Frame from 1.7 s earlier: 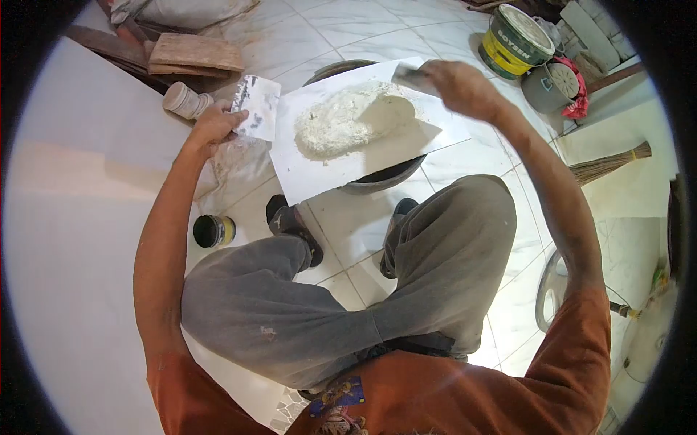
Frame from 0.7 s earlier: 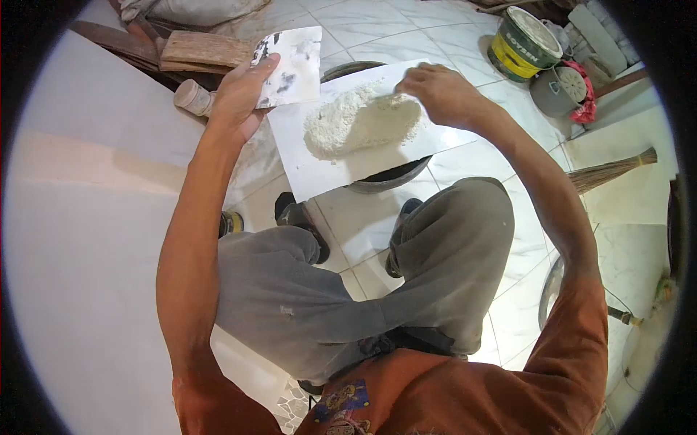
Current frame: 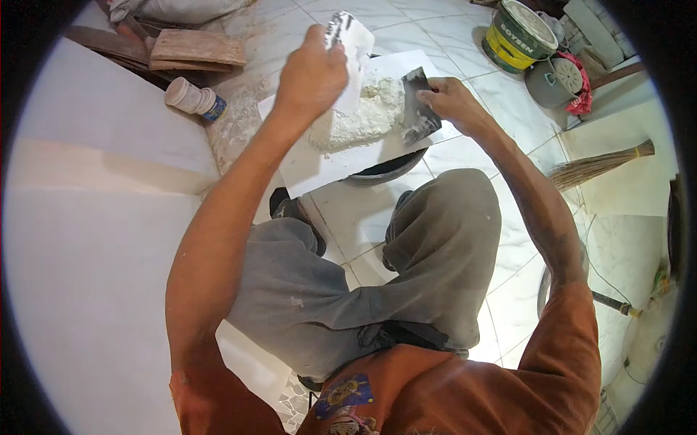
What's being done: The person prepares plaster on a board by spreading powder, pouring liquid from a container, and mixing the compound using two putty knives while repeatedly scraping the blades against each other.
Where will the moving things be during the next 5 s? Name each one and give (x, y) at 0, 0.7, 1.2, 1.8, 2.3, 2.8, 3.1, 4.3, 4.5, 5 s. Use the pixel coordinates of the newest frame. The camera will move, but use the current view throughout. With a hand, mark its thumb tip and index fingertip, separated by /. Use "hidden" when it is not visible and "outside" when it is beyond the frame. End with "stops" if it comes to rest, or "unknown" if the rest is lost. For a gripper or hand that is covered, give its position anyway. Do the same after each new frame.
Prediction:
white plaster-coated putty knife: (352, 57) (373, 60) (367, 51) (380, 72) (333, 69) (323, 58) (348, 56) (336, 63) (342, 62) (350, 66)
dark metal putty knife: (419, 107) (436, 103) (391, 143) (393, 116) (415, 90) (420, 99) (414, 132) (410, 109) (403, 102) (395, 100)
left hand: (338, 48)/(325, 39) (364, 73)/(355, 59) (359, 45)/(351, 33) (366, 91)/(363, 71) (318, 58)/(302, 53) (312, 49)/(296, 43) (336, 48)/(325, 36) (326, 53)/(308, 46) (331, 64)/(316, 54) (339, 81)/(330, 65)
right hand: (420, 96)/(417, 100) (443, 88)/(439, 92) (408, 135)/(405, 137) (406, 103)/(400, 106) (420, 85)/(417, 82) (431, 93)/(430, 90) (428, 145)/(427, 135) (427, 116)/(422, 105) (405, 91)/(404, 94) (407, 88)/(404, 91)

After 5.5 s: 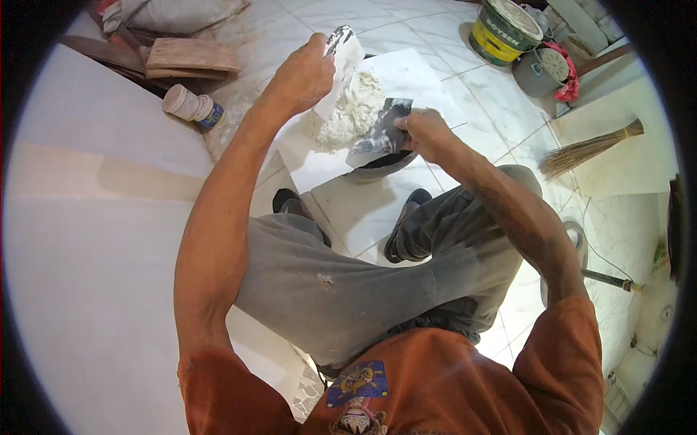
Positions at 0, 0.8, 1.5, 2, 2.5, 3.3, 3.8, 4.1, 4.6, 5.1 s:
white plaster-coated putty knife: (342, 63) (319, 67) (294, 63) (335, 56) (341, 69) (344, 70) (341, 65) (366, 70) (325, 66) (361, 65)
dark metal putty knife: (380, 132) (417, 83) (367, 83) (419, 134) (370, 136) (394, 143) (369, 124) (374, 100) (414, 101) (384, 100)
left hand: (337, 60)/(326, 45) (307, 66)/(294, 58) (279, 53)/(264, 55) (324, 48)/(317, 36) (329, 68)/(325, 58) (329, 71)/(328, 60) (329, 65)/(324, 56) (349, 87)/(350, 71) (309, 61)/(301, 53) (362, 87)/(344, 72)
right hand: (392, 118)/(392, 122) (431, 83)/(429, 80) (397, 87)/(380, 77) (430, 122)/(429, 127) (381, 130)/(378, 129) (410, 139)/(406, 141) (380, 122)/(375, 119) (377, 94)/(369, 93) (422, 95)/(422, 99) (386, 85)/(380, 85)

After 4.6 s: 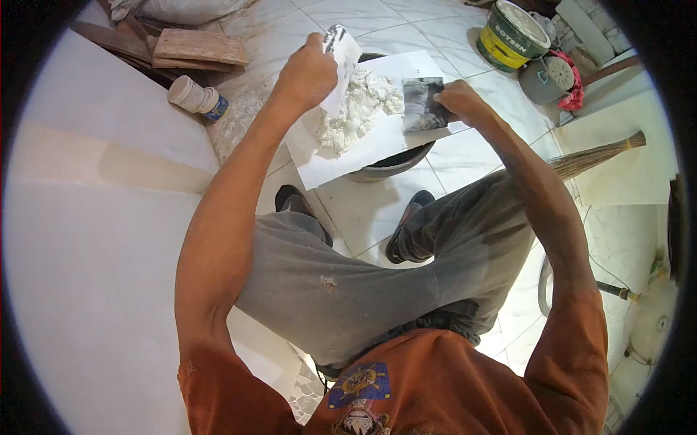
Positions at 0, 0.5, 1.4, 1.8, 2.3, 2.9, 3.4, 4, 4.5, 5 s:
white plaster-coated putty knife: (342, 63) (378, 64) (300, 64) (282, 60) (270, 67) (265, 76) (229, 77) (196, 106) (225, 84) (225, 73)
dark metal putty knife: (425, 103) (397, 100) (386, 70) (376, 84) (373, 65) (349, 101) (292, 95) (327, 95) (359, 97) (292, 81)
left hand: (327, 56)/(318, 48) (377, 86)/(360, 69) (287, 53)/(275, 54) (265, 51)/(258, 58) (252, 60)/(250, 64) (245, 72)/(244, 73) (191, 67)/(200, 61) (171, 77)/(184, 67) (184, 71)/(195, 65) (188, 62)/(198, 56)
right hand: (433, 98)/(433, 101) (400, 85)/(393, 85) (383, 55)/(380, 54) (405, 83)/(388, 75) (368, 53)/(360, 53) (379, 88)/(365, 91) (301, 82)/(286, 87) (313, 166)/(318, 162) (387, 92)/(372, 101) (301, 61)/(288, 66)

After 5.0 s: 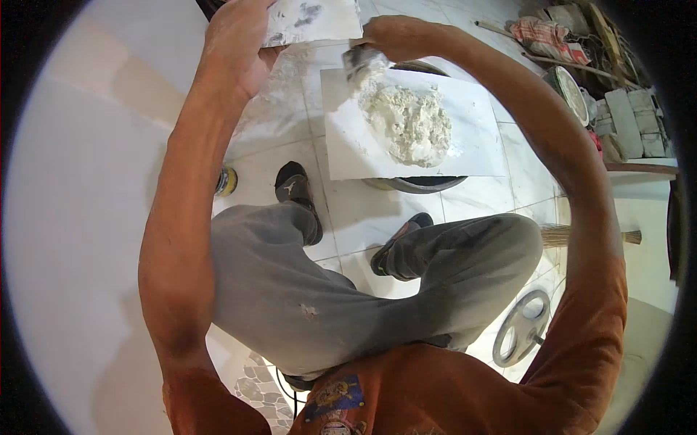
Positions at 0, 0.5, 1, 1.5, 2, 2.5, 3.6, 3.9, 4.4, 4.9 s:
white plaster-coated putty knife: (314, 21) (305, 23) (363, 46) (470, 55) (469, 71) (468, 76) (469, 93) (460, 79) (462, 82) (464, 91)
dark metal putty knife: (363, 63) (362, 97) (443, 95) (468, 105) (495, 123) (464, 180) (453, 128) (439, 182) (424, 149) (459, 126)
left hand: outside outside (350, 26)/(338, 14) (462, 71)/(444, 55) (454, 87)/(447, 71) (460, 67)/(461, 51) (445, 98)/(452, 86) (447, 73)/(448, 58) (448, 76)/(450, 61) (439, 94)/(447, 81)
right hand: (382, 48)/(364, 45) (372, 77)/(355, 86) (460, 91)/(452, 86) (482, 95)/(469, 101) (511, 123)/(500, 126) (479, 181)/(474, 182) (467, 139)/(463, 136) (452, 187)/(445, 186) (439, 153)/(433, 147) (476, 134)/(467, 127)

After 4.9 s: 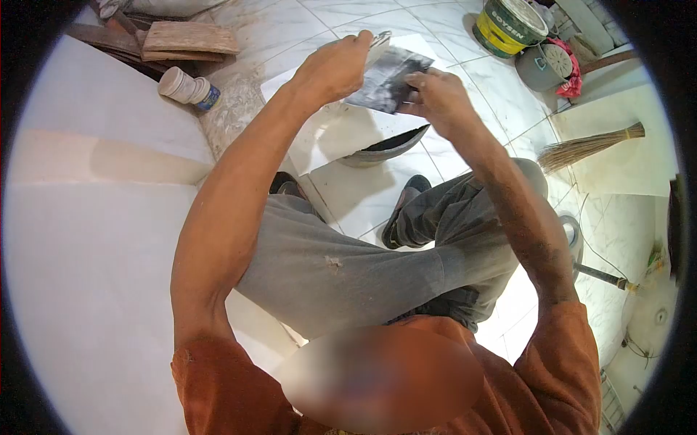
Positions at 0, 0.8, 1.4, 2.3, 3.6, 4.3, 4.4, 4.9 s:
white plaster-coated putty knife: (378, 47) (376, 52) (320, 49) (288, 42) (262, 40) (220, 49) (219, 51) (258, 47)
dark metal putty knife: (388, 80) (395, 78) (439, 67) (366, 55) (359, 77) (304, 73) (302, 78) (358, 74)
left hand: (355, 61)/(359, 46) (368, 55)/(352, 43) (307, 43)/(288, 34) (271, 30)/(258, 34) (237, 34)/(231, 33) (183, 37)/(199, 28) (180, 41)/(195, 33) (227, 41)/(224, 39)
right hand: (405, 80)/(398, 78) (401, 69)/(391, 68) (449, 69)/(447, 61) (397, 66)/(379, 54) (390, 68)/(370, 73) (293, 68)/(287, 70) (292, 78)/(285, 81) (393, 69)/(369, 70)

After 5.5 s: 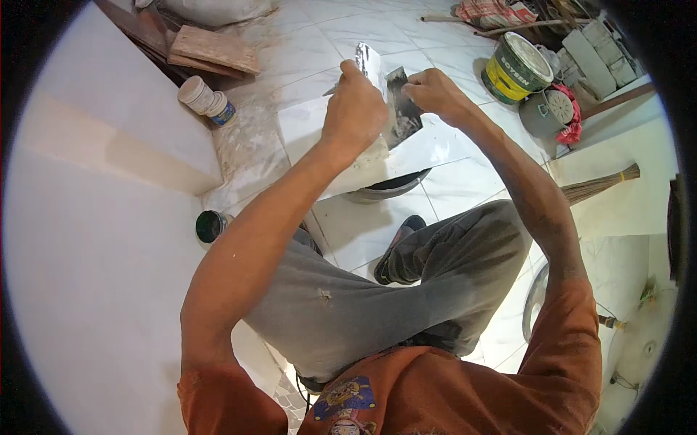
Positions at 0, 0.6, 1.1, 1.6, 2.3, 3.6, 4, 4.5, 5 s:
white plaster-coated putty knife: (369, 67) (380, 76) (359, 80) (346, 82) (363, 88) (396, 95) (393, 87) (378, 86) (398, 102)
dark metal putty knife: (402, 107) (460, 100) (438, 120) (453, 101) (406, 110) (397, 133) (412, 125) (363, 178) (390, 132)
left hand: (369, 94)/(353, 79) (369, 87)/(358, 75) (346, 72)/(334, 62) (333, 71)/(322, 64) (354, 89)/(338, 72) (382, 103)/(378, 89) (375, 101)/(374, 86) (363, 85)/(365, 72) (375, 108)/(385, 94)
right hand: (404, 90)/(408, 101) (471, 96)/(474, 99) (450, 116)/(449, 115) (462, 95)/(466, 96) (407, 96)/(408, 101) (410, 121)/(404, 124) (430, 118)/(424, 121) (375, 177)/(373, 173) (402, 125)/(395, 122)

